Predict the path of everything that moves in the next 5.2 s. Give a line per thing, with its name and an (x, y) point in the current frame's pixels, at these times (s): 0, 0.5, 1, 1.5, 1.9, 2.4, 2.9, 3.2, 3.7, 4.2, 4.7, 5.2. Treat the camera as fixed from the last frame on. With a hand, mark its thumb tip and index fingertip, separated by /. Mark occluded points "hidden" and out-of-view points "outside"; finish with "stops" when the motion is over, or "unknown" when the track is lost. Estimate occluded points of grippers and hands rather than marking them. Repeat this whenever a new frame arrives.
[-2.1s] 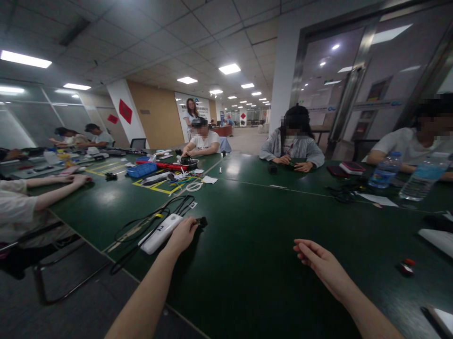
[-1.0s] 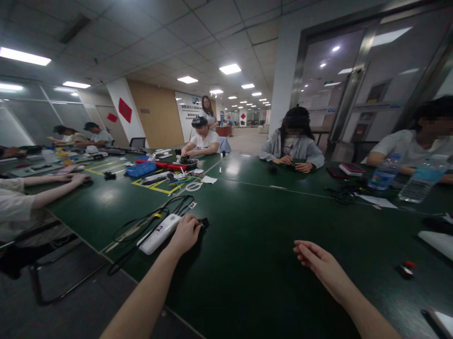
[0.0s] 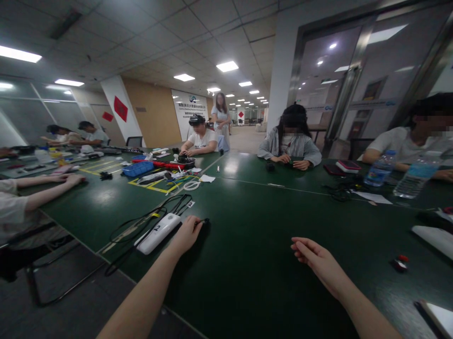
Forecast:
left hand: (202, 224)/(201, 225) (202, 224)/(203, 224) (204, 226)/(205, 228) (205, 226)/(203, 229) (203, 224)/(202, 226) (204, 226)/(202, 228) (203, 224)/(202, 226) (204, 225)/(203, 228) (203, 231)/(205, 230) (201, 232)/(203, 228) (209, 229)/(209, 219) (206, 227)/(210, 221)

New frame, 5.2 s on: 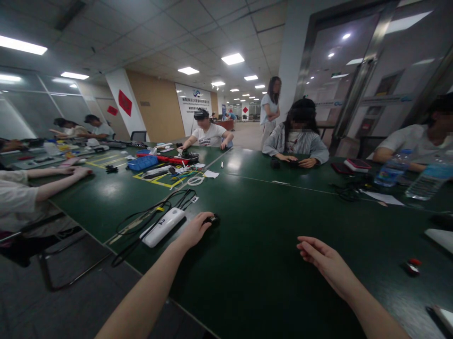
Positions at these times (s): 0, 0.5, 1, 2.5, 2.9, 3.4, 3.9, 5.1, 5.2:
small black plastic part: (213, 220) (214, 219) (208, 220) (292, 253) (289, 252) (287, 250) (285, 248) (282, 245) (275, 242)
small silver metal fitting: hidden hidden hidden hidden (313, 236) (320, 234) (312, 238) (290, 240) (282, 234)
left hand: (210, 223)/(214, 216) (210, 222)/(215, 220) (210, 223)/(206, 213) (290, 261)/(294, 248) (289, 260)/(293, 246) (289, 259)/(292, 245) (285, 256)/(288, 241) (282, 256)/(290, 251) (275, 251)/(283, 245)
right hand: (306, 242)/(299, 239) (306, 243)/(299, 239) (306, 243)/(298, 239) (300, 264)/(297, 256) (314, 238)/(311, 234) (326, 236)/(318, 231) (316, 240)/(311, 234) (302, 247)/(297, 239) (304, 246)/(299, 238)

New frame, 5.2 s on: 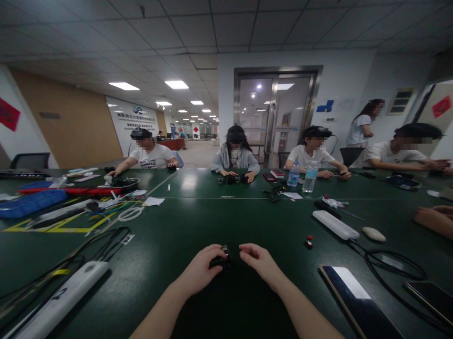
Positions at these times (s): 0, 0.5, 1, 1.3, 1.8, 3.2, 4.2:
small black plastic part: (220, 260) (138, 265) (141, 265) (138, 267) (143, 263) (146, 260) (147, 260)
left hand: (219, 270)/(226, 260) (138, 272)/(141, 261) (138, 260)/(136, 264) (135, 256)/(133, 250) (141, 260)/(142, 256) (148, 263)/(147, 262) (148, 262)/(147, 262)

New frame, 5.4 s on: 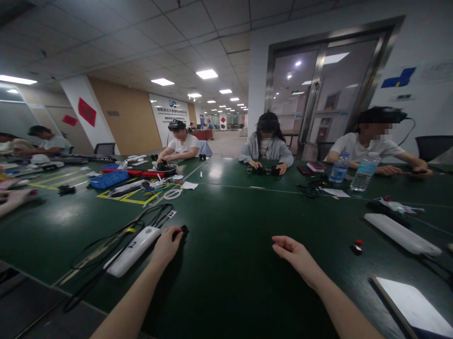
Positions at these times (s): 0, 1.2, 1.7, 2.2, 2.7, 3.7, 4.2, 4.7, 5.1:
small black plastic part: (181, 234) (183, 233) (183, 232) (244, 241) (265, 251) (261, 251) stops
small silver metal fitting: hidden hidden hidden hidden hidden (276, 239) (287, 232) stops
left hand: (182, 232)/(182, 232) (182, 236)/(180, 237) (183, 236)/(183, 233) (245, 250)/(246, 234) (260, 258)/(259, 248) stops
right hand: (277, 246)/(273, 240) (276, 246)/(273, 240) (276, 246)/(273, 240) (277, 246)/(273, 239) (272, 259)/(267, 245) (277, 242)/(274, 238) (291, 233)/(287, 230) stops

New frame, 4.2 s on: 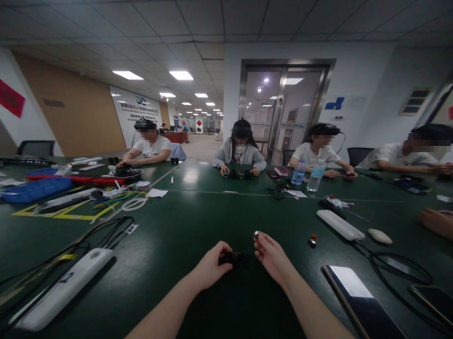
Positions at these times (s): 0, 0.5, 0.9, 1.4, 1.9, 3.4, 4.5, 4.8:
small black plastic part: (231, 258) (230, 258) (230, 258) (231, 259) (232, 257) (160, 252) (148, 251) (148, 251)
small silver metal fitting: (256, 234) (257, 234) (254, 235) (252, 237) (244, 244) (161, 245) (140, 242) (144, 247)
left hand: (230, 267)/(232, 253) (230, 266)/(232, 254) (229, 266)/(233, 253) (229, 265)/(234, 255) (232, 265)/(237, 254) (161, 250)/(163, 248) (144, 243)/(134, 247) (145, 250)/(140, 252)
right hand: (259, 236)/(256, 233) (260, 235)/(256, 232) (258, 236)/(255, 232) (256, 239)/(253, 235) (247, 247)/(243, 242) (251, 241)/(244, 243) (249, 243)/(243, 243) (248, 244)/(243, 243)

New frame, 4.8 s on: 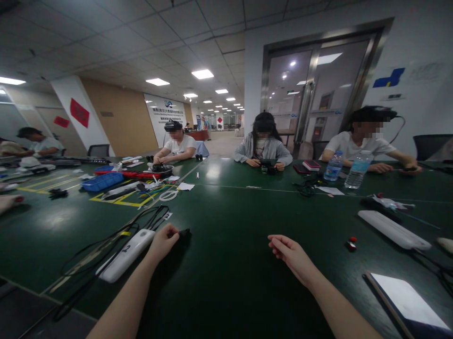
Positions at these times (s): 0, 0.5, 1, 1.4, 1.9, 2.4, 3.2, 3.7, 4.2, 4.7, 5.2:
small silver metal fitting: (178, 232) (179, 230) (179, 229) (180, 227) (175, 228) hidden hidden hidden (189, 239) (191, 236) (190, 234)
left hand: (179, 235)/(176, 236) (180, 236)/(183, 232) (189, 232)/(192, 231) (180, 228)/(184, 225) (174, 227)/(176, 225) (184, 235)/(186, 233) (190, 236)/(191, 236) (190, 243)/(193, 239) (190, 243)/(193, 239) (188, 241)/(190, 239) (187, 240)/(189, 239)

